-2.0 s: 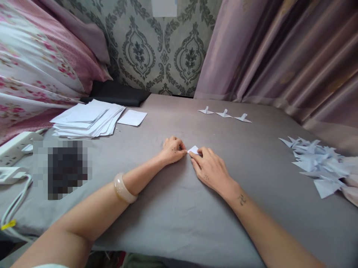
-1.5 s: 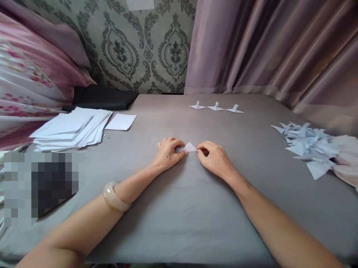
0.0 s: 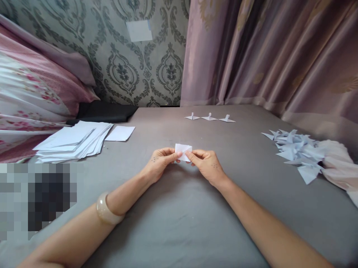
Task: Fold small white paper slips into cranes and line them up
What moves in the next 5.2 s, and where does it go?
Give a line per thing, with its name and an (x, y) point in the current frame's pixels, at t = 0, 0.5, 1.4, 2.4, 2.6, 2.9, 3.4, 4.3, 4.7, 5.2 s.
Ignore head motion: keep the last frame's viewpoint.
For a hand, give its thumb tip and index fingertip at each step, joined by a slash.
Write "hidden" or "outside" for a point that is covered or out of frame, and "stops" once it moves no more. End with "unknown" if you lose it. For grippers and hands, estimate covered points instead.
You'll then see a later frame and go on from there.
folded white paper slip: (183, 152) (185, 153) (181, 156) (191, 155) (182, 152) (179, 153) (178, 156) (181, 152) stops
left hand: (182, 154)/(181, 156) (181, 151)/(185, 150) (184, 154)/(185, 160) (186, 159)/(186, 156) (179, 149)/(180, 150) (174, 147)/(172, 146) (171, 155)/(170, 142) (181, 161)/(182, 162) (182, 158)/(180, 161) (183, 157)/(180, 159)
right hand: (187, 153)/(184, 159) (187, 155)/(191, 160) (192, 149)/(191, 141) (189, 149)/(191, 149) (186, 152)/(190, 146) (190, 155)/(194, 147) (193, 159)/(189, 157) (193, 161)/(192, 165) (193, 160)/(194, 163) (193, 159)/(194, 163)

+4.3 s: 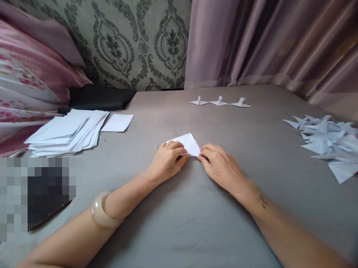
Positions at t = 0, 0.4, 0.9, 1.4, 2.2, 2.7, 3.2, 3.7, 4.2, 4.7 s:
left hand: (188, 155)/(188, 156) (189, 152)/(187, 155) (189, 151)/(187, 153) (190, 152)/(186, 152) (181, 148)/(188, 143) (188, 154)/(190, 156) (187, 161)/(194, 159) (189, 161)/(201, 157) (186, 158)/(201, 154) (187, 155)/(190, 158)
right hand: (201, 156)/(200, 159) (201, 154)/(202, 157) (201, 153)/(203, 157) (207, 149)/(206, 146) (203, 160)/(190, 159) (203, 161)/(191, 162) (215, 158)/(207, 161) (215, 159)/(207, 163) (214, 158)/(207, 162) (200, 153)/(202, 153)

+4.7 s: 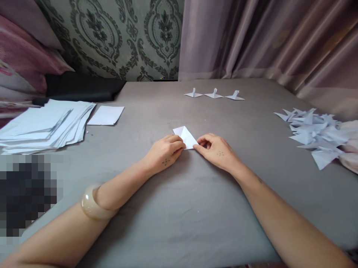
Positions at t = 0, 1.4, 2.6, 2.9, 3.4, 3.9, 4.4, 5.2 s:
left hand: (182, 148)/(185, 151) (187, 141)/(183, 147) (170, 144)/(177, 146) (178, 138)/(180, 125) (183, 147)/(187, 149) (181, 149)/(190, 151) (182, 149)/(193, 151) (184, 145)/(189, 137)
right hand: (196, 146)/(197, 146) (197, 144)/(198, 147) (204, 154)/(194, 153) (203, 155)/(188, 148) (206, 157)/(190, 154) unknown

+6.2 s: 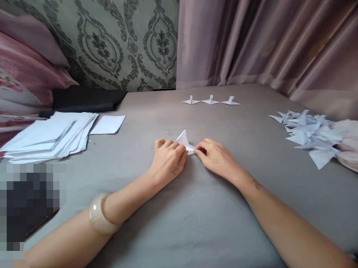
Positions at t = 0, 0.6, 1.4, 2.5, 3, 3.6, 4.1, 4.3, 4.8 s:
folded white paper slip: (185, 143) (186, 143) (184, 143) (186, 142) (187, 142) (188, 142) (186, 142) (184, 136) (186, 142)
left hand: (186, 151)/(183, 156) (186, 150)/(185, 148) (184, 152)/(182, 153) (185, 156)/(187, 156) (186, 160)/(191, 158) (183, 160)/(197, 153) (183, 156)/(188, 153) (180, 146)/(182, 134) (187, 154)/(182, 156)
right hand: (197, 150)/(197, 155) (200, 156)/(194, 159) (201, 160)/(193, 160) (205, 160)/(193, 164) (209, 152)/(200, 151) (210, 148)/(204, 147) (195, 150)/(196, 148) (200, 144)/(195, 146) (197, 150)/(196, 153)

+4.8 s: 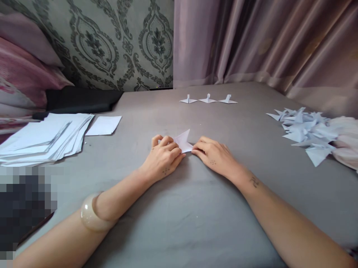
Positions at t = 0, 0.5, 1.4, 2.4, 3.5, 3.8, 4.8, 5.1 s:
folded white paper slip: (183, 142) (183, 140) (182, 140) (185, 140) (187, 141) (188, 140) (189, 160) (189, 158)
left hand: (184, 154)/(180, 157) (182, 148)/(184, 143) (180, 146)/(176, 144) (183, 156)/(185, 157) (185, 159)/(195, 153) (186, 159)/(198, 153) (183, 156)/(188, 150) (180, 148)/(182, 152)
right hand: (194, 150)/(193, 153) (194, 148)/(191, 151) (195, 155)/(184, 157) (203, 150)/(198, 148) (203, 139)/(202, 136) (203, 139)/(201, 136) (193, 148)/(196, 155) (202, 129)/(197, 141)

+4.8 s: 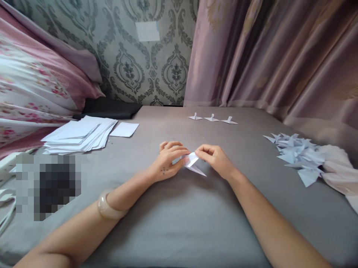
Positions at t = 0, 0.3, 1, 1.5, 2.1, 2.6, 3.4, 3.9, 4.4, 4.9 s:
folded white paper slip: (192, 162) (192, 160) (183, 148) (187, 151) stops
left hand: (187, 159)/(192, 155) (185, 151)/(187, 155) (177, 144)/(177, 145) (182, 149)/(182, 145) (184, 152)/(184, 149) (183, 151)/(183, 149) (184, 151)/(183, 151) (184, 151)/(181, 154) (182, 150)/(180, 152) (184, 152)/(181, 144)
right hand: (196, 152)/(198, 159) (203, 138)/(199, 148) (190, 152)/(191, 149) (195, 149)/(190, 147) (192, 151)/(190, 148) (190, 151)/(188, 149) (189, 151)/(188, 150) (190, 151)/(189, 150) (190, 150)/(190, 153) (189, 151)/(194, 145)

